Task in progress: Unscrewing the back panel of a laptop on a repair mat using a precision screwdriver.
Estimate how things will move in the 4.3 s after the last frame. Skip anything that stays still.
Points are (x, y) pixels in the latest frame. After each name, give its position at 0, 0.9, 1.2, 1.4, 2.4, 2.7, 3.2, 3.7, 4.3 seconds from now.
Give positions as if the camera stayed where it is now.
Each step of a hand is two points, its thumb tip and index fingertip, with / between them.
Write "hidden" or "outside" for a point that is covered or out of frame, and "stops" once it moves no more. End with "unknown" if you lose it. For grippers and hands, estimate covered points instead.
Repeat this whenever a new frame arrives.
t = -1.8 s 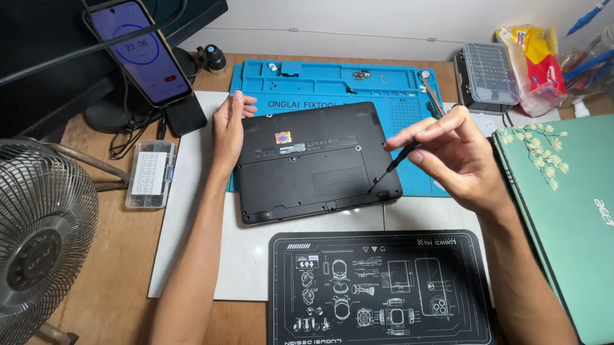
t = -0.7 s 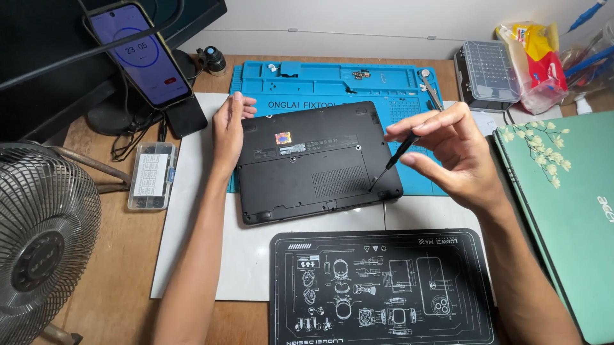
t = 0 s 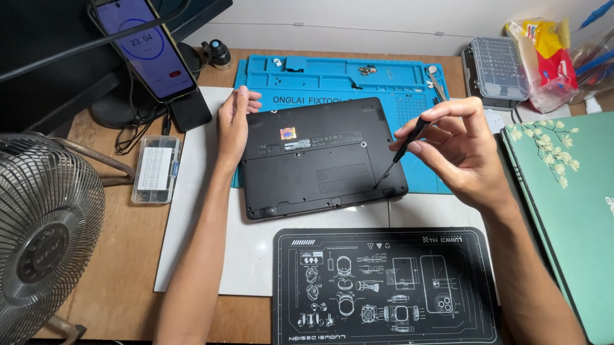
black precision screwdriver: (400, 153) (296, 59) (221, 60) (207, 68) (219, 72) (218, 75) (221, 75) (217, 72) (219, 77)
left hand: (241, 90)/(259, 100) (216, 84)/(252, 93) (186, 91)/(236, 93) (187, 91)/(235, 96) (195, 88)/(232, 99) stops
right hand: (414, 148)/(430, 122) (304, 52)/(334, 15) (227, 48)/(235, 16) (207, 55)/(206, 28) (215, 58)/(214, 31) (217, 60)/(211, 33) (212, 65)/(215, 40) (215, 57)/(213, 36) (209, 59)/(216, 43)

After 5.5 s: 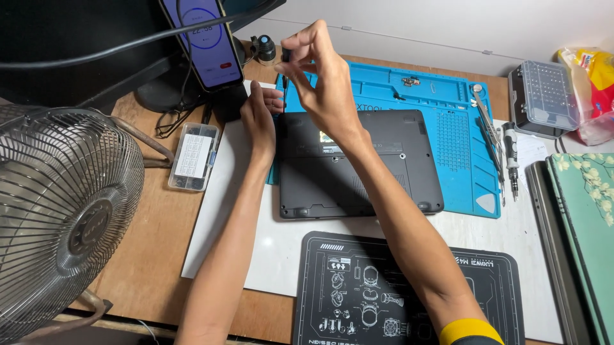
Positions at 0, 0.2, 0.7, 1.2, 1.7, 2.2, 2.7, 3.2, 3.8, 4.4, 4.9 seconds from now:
black precision screwdriver: (285, 80) (289, 73) (336, 112) (299, 141) (283, 135) (350, 132) (357, 127) (353, 138) (360, 129) (354, 133) (354, 137)
right hand: (277, 64)/(294, 54) (290, 56)/(298, 38) (340, 108)/(367, 79) (308, 137)/(321, 116) (288, 122)/(294, 102) (359, 120)/(374, 96) (362, 116)/(385, 90) (348, 130)/(380, 109) (373, 114)/(387, 101) (363, 122)/(376, 108) (358, 125)/(376, 114)

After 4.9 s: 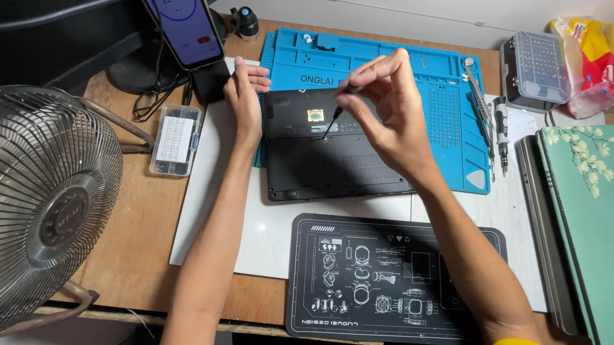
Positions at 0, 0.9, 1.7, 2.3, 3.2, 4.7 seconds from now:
black precision screwdriver: (339, 111) (332, 106) (367, 70) (468, 39) (452, 44) (366, 65)
left hand: (236, 60)/(269, 74) (256, 60)/(273, 74) (320, 108)/(313, 100) (314, 104)/(307, 107) stops
right hand: (342, 98)/(361, 85) (334, 103)/(344, 77) (378, 64)/(416, 49) (485, 23)/(517, 5) (465, 28)/(493, 6) (383, 55)/(421, 38)

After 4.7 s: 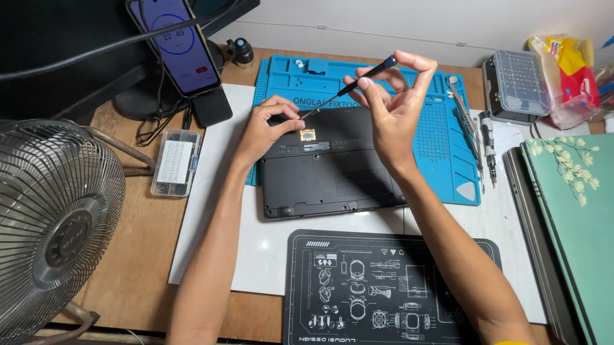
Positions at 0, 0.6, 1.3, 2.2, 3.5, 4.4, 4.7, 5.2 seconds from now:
black precision screwdriver: (348, 89) (349, 90) (440, 53) (431, 67) (432, 69) (428, 70) (394, 67) (339, 79)
left hand: (305, 124)/(301, 125) (304, 123)/(300, 125) (302, 114)/(302, 106) (298, 109)/(301, 108) (296, 108)/(301, 109) stops
right hand: (362, 79)/(396, 64) (366, 81)/(395, 64) (455, 42)/(480, 16) (430, 48)/(468, 31) (436, 43)/(470, 37) (436, 44)/(462, 39) (408, 53)/(436, 36) (344, 61)/(360, 43)

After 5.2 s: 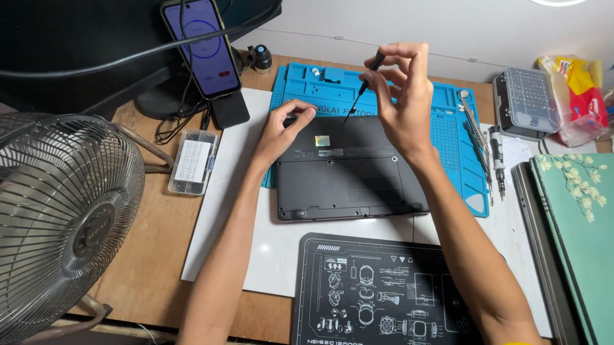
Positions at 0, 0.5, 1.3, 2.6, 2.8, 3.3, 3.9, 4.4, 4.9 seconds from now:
black precision screwdriver: (364, 87) (367, 79) (362, 78) (387, 75) (390, 77) (381, 78) (358, 78) (327, 92) (371, 160)
left hand: (313, 111)/(318, 114) (313, 111)/(317, 114) (313, 113)/(317, 114) (314, 112)/(319, 115) (314, 111)/(319, 115) (314, 112)/(319, 116) (294, 100)/(308, 105) (301, 108)/(310, 111) (303, 108)/(311, 114)
right hand: (369, 71)/(386, 55) (376, 62)/outside (368, 60)/outside (391, 64)/(406, 38) (388, 61)/(413, 39) (377, 66)/(395, 41) (366, 70)/(390, 46) (332, 88)/(349, 67) (377, 154)/(404, 128)

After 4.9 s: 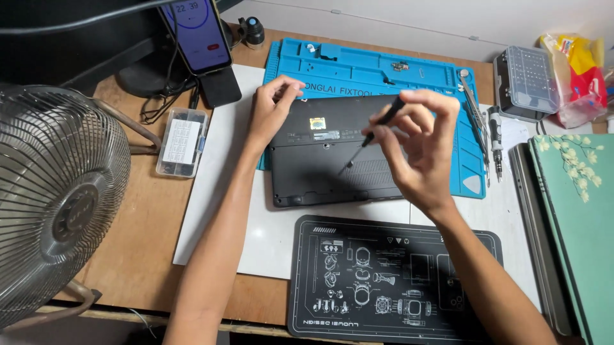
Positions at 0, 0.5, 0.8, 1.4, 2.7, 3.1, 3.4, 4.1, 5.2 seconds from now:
black precision screwdriver: (370, 136) (388, 174) (394, 180) (391, 182) (391, 183) (388, 180) (388, 178) (447, 133) (448, 128)
left hand: (297, 84)/(305, 92) (299, 86)/(308, 88) (300, 85)/(309, 88) (301, 88)/(309, 89) (304, 91)/(310, 88) (303, 92)/(310, 89) (304, 90)/(311, 87) (360, 173)/(367, 168) (366, 152)/(364, 157)
right hand: (377, 130)/(406, 101) (392, 173)/(417, 145) (387, 183)/(418, 167) (399, 181)/(414, 166) (393, 187)/(415, 170) (397, 183)/(407, 171) (395, 184)/(409, 167) (469, 129)/(516, 118) (473, 124)/(523, 116)

